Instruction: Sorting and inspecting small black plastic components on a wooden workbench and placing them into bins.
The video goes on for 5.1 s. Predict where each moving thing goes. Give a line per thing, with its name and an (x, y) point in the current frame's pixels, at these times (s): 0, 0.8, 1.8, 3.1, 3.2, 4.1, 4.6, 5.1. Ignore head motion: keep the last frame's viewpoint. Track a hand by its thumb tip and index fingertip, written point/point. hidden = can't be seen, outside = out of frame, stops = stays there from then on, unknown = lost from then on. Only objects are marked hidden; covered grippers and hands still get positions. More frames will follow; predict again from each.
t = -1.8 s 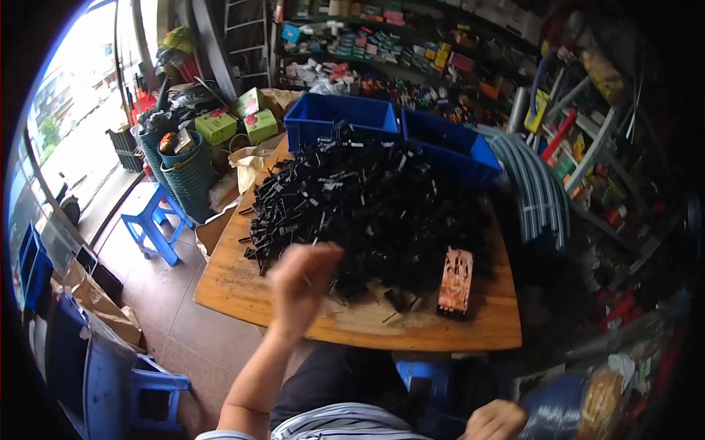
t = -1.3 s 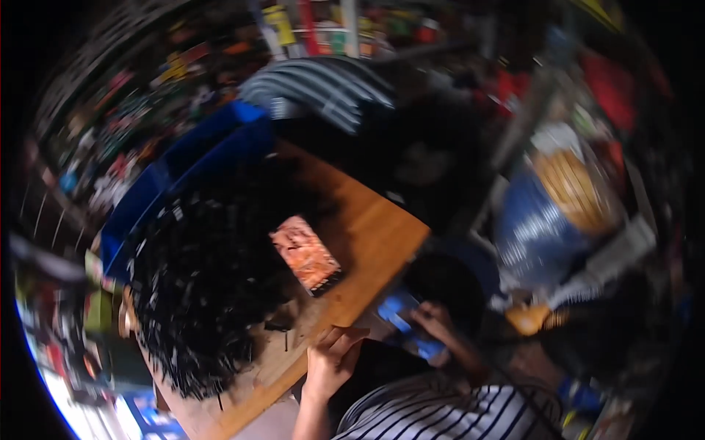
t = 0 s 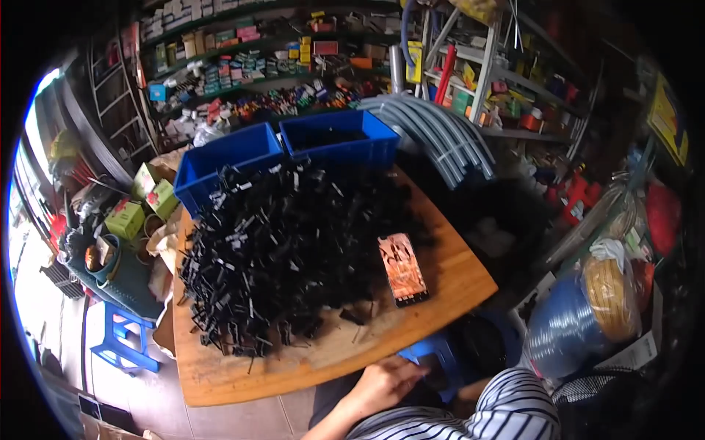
handful of black plastic components: hidden hidden (335, 292) (325, 297) (324, 297) (255, 314) (277, 308) (296, 303)
left hand: (415, 378)/(426, 369) (295, 284)/(303, 273) (327, 302)/(328, 282) (328, 298)/(326, 298) (327, 298)/(326, 299) (264, 319)/(253, 307) unknown
right hand: (442, 354)/(440, 356) (448, 291)/(443, 282) (346, 282)/(340, 274) (340, 304)/(327, 281) (340, 305)/(326, 282) (360, 354)/(342, 338) (563, 395)/(582, 393) (445, 365)/(448, 358)

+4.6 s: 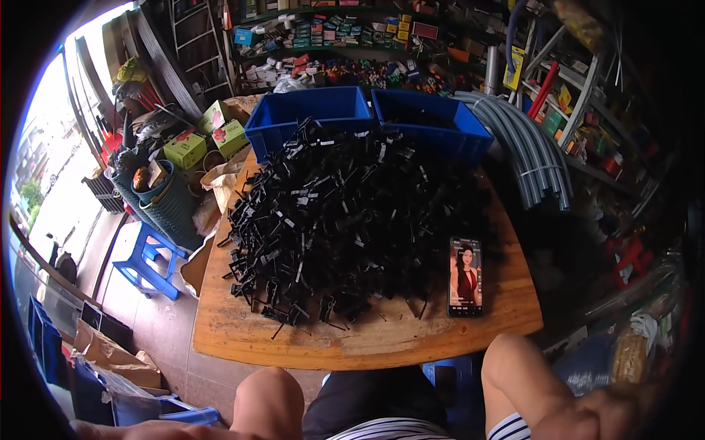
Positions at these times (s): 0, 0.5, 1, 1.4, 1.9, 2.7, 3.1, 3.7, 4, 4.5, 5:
handful of black plastic components: (323, 286) (344, 285) (362, 284) (351, 282) (352, 283) (360, 283) (365, 291) (291, 291) (333, 258) (320, 257) (342, 259)

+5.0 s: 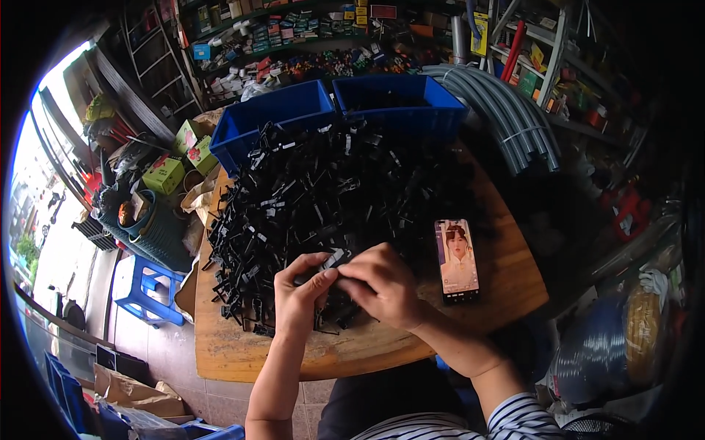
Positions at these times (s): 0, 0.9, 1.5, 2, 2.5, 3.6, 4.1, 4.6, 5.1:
handful of black plastic components: (319, 269) (334, 280) (319, 274) (334, 281) (339, 283) (354, 303) (340, 293) (346, 300) (324, 279)
left hand: (335, 270)/(333, 259) (348, 281)/(343, 266) (335, 271)/(332, 270) (351, 271)/(350, 278) (351, 275)/(349, 278) (365, 305)/(368, 288) (366, 292)/(360, 277) (363, 297)/(358, 280) (343, 276)/(340, 267)
right hand: (349, 277)/(350, 263) (353, 269)/(351, 264) (351, 292)/(346, 265) (353, 282)/(347, 260) (350, 284)/(353, 273) (382, 304)/(372, 293) (386, 284)/(389, 264) (365, 284)/(364, 286) (365, 300)/(356, 269)

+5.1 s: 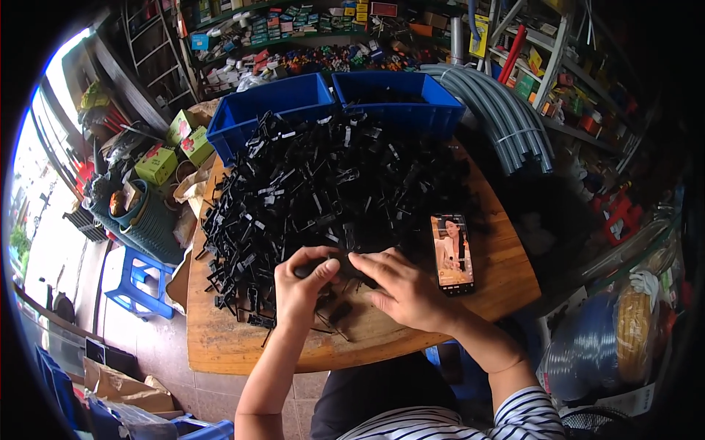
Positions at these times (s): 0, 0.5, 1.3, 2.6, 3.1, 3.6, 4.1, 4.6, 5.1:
handful of black plastic components: (323, 267) (338, 270) (292, 234) (344, 255) (344, 255) (347, 267) (345, 269) (341, 267) (283, 251)
left hand: (343, 265)/(339, 255) (356, 266)/(351, 257) (291, 196)/(292, 189) (354, 265)/(352, 248) (343, 266)/(341, 247) (350, 278)/(350, 256) (339, 261)/(344, 261) (348, 266)/(346, 262) (288, 244)/(283, 254)
right hand: (365, 289)/(356, 257) (361, 277)/(355, 252) (344, 323)/(331, 316) (361, 250)/(359, 243) (367, 258)/(366, 239) (359, 262)/(353, 254) (358, 292)/(354, 259) (348, 271)/(345, 249) (319, 314)/(325, 294)

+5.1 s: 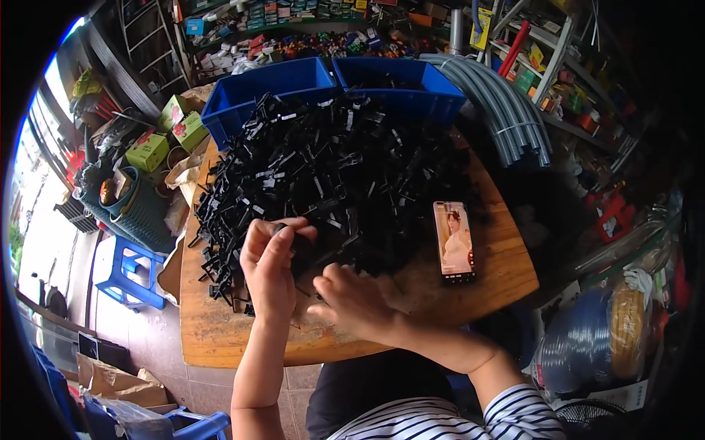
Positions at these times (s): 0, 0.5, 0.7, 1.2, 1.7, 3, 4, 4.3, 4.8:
handful of black plastic components: (286, 236) (323, 247) (356, 267) (358, 273) (359, 264) (297, 290) (308, 277) (320, 273) (339, 295)
left hand: (291, 229)/(286, 239) (324, 248)/(326, 227) (358, 268)/(360, 257) (370, 278)/(372, 258) (357, 251)/(360, 256) (295, 278)/(288, 273) (323, 273)/(311, 243) (341, 267)/(331, 262) (338, 298)/(336, 283)
right hand: (319, 303)/(326, 282) (398, 276)/(391, 266) (401, 265)/(396, 247) (379, 265)/(375, 263) (377, 274)/(368, 248) (361, 277)/(345, 265) (385, 371)/(382, 362) (394, 386)/(383, 374) (368, 303)/(368, 270)

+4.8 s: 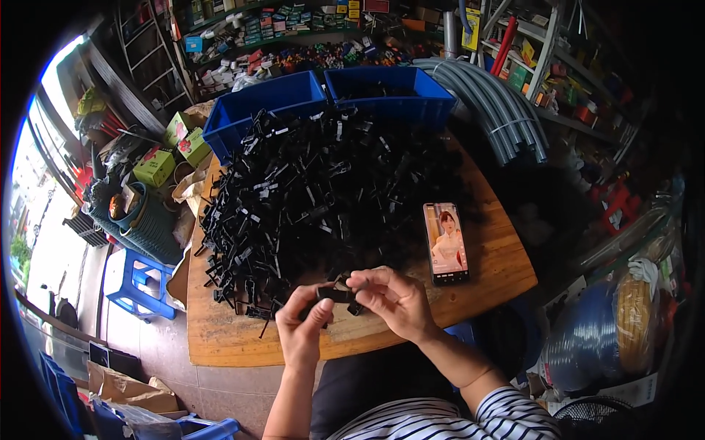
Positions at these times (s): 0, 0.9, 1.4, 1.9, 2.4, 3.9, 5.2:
handful of black plastic components: (328, 296) (330, 306) (317, 307) (357, 323) (291, 321) (342, 316) (314, 99)
left hand: (327, 298)/(326, 285) (343, 310)/(336, 289) (321, 307)/(321, 300) (366, 321)/(361, 318) (272, 312)/(290, 293) (352, 312)/(343, 300) (319, 73)/(325, 80)
right hand: (356, 303)/(354, 271) (346, 303)/(347, 297) (345, 325)/(335, 300) (366, 329)/(361, 306) (349, 292)/(348, 273) (357, 295)/(352, 298) (367, 320)/(352, 303)

